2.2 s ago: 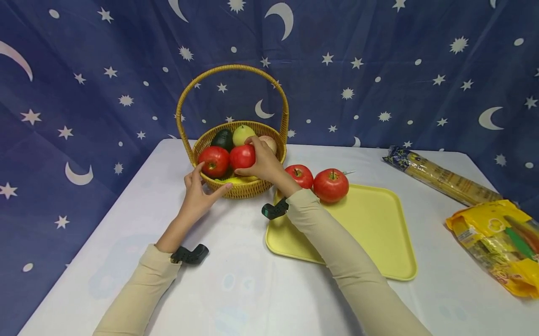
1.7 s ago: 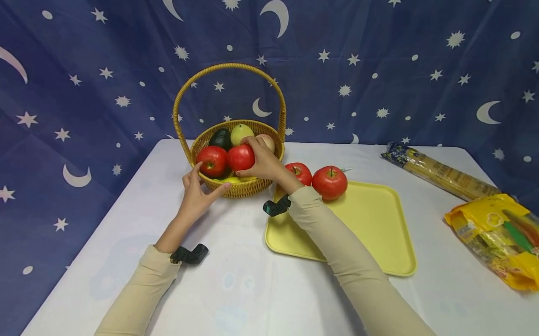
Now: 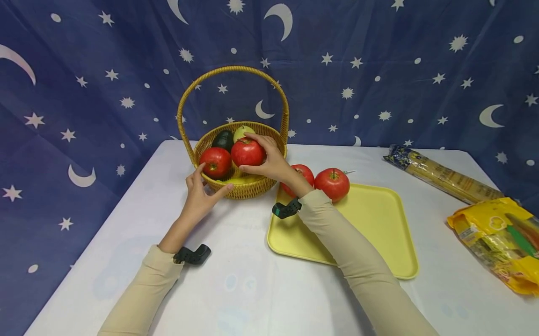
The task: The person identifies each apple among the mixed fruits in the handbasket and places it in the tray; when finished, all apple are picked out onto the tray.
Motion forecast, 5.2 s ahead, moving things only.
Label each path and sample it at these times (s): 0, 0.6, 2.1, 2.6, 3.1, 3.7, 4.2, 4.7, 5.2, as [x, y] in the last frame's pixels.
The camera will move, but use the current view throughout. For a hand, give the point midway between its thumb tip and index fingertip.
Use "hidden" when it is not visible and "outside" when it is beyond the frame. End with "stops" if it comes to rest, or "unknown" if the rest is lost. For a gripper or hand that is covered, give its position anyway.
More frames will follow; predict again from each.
red apple: [248, 154] [247, 159] [249, 167] [254, 172] [257, 176] [265, 184] [275, 192] [281, 200] [288, 205]
right hand: [242, 151] [242, 158] [246, 164] [250, 168] [252, 175] [260, 184] [270, 193] [276, 201] [281, 206]

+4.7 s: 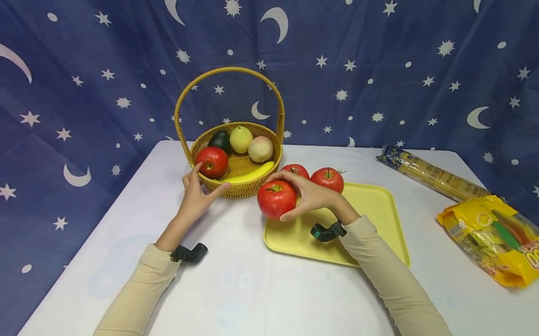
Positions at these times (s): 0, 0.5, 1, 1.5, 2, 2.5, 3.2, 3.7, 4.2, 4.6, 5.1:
red apple: [277, 199] [284, 203] [288, 209] [291, 213] [294, 215] [293, 214] stops
right hand: [272, 199] [278, 204] [283, 210] [286, 215] [289, 215] [287, 213] [285, 212] [288, 206] [287, 203] [282, 197] [265, 185]

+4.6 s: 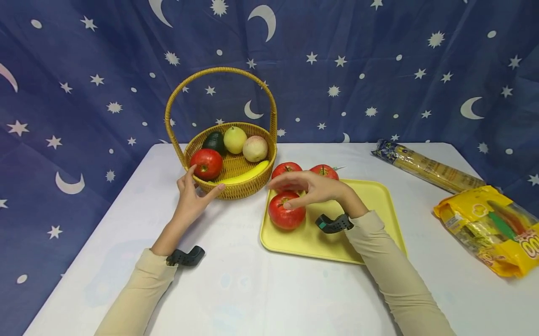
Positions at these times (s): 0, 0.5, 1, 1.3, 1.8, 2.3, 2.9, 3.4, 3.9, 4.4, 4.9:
right hand: [276, 197] [258, 185] [245, 180] [236, 172] [228, 160] [226, 158] [216, 156] [211, 160] [213, 160] [214, 165] [214, 165]

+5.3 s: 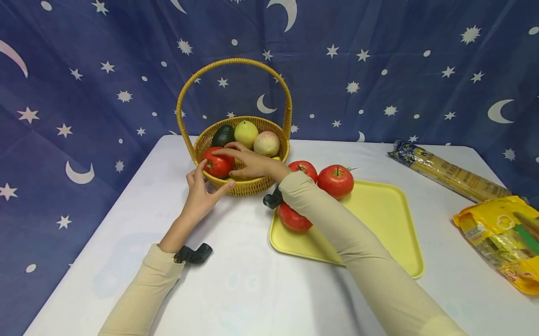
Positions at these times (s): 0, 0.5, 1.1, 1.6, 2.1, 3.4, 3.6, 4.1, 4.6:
red apple: [219, 162] [223, 161] [229, 160] [234, 161] [233, 160] [229, 155] stops
right hand: [221, 164] [224, 157] [226, 161] [229, 158] [230, 157] [228, 150] stops

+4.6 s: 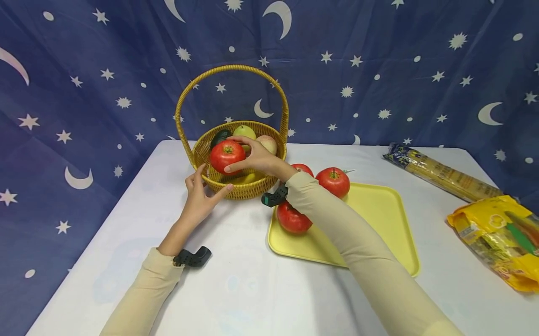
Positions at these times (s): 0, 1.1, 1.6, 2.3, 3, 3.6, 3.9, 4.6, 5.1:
red apple: [227, 158] [233, 151] [242, 149] [255, 156] [263, 161] [271, 164] [277, 167] [292, 176] [303, 181]
right hand: [226, 153] [232, 144] [241, 143] [253, 150] [261, 155] [269, 160] [275, 163] [288, 172] [300, 178]

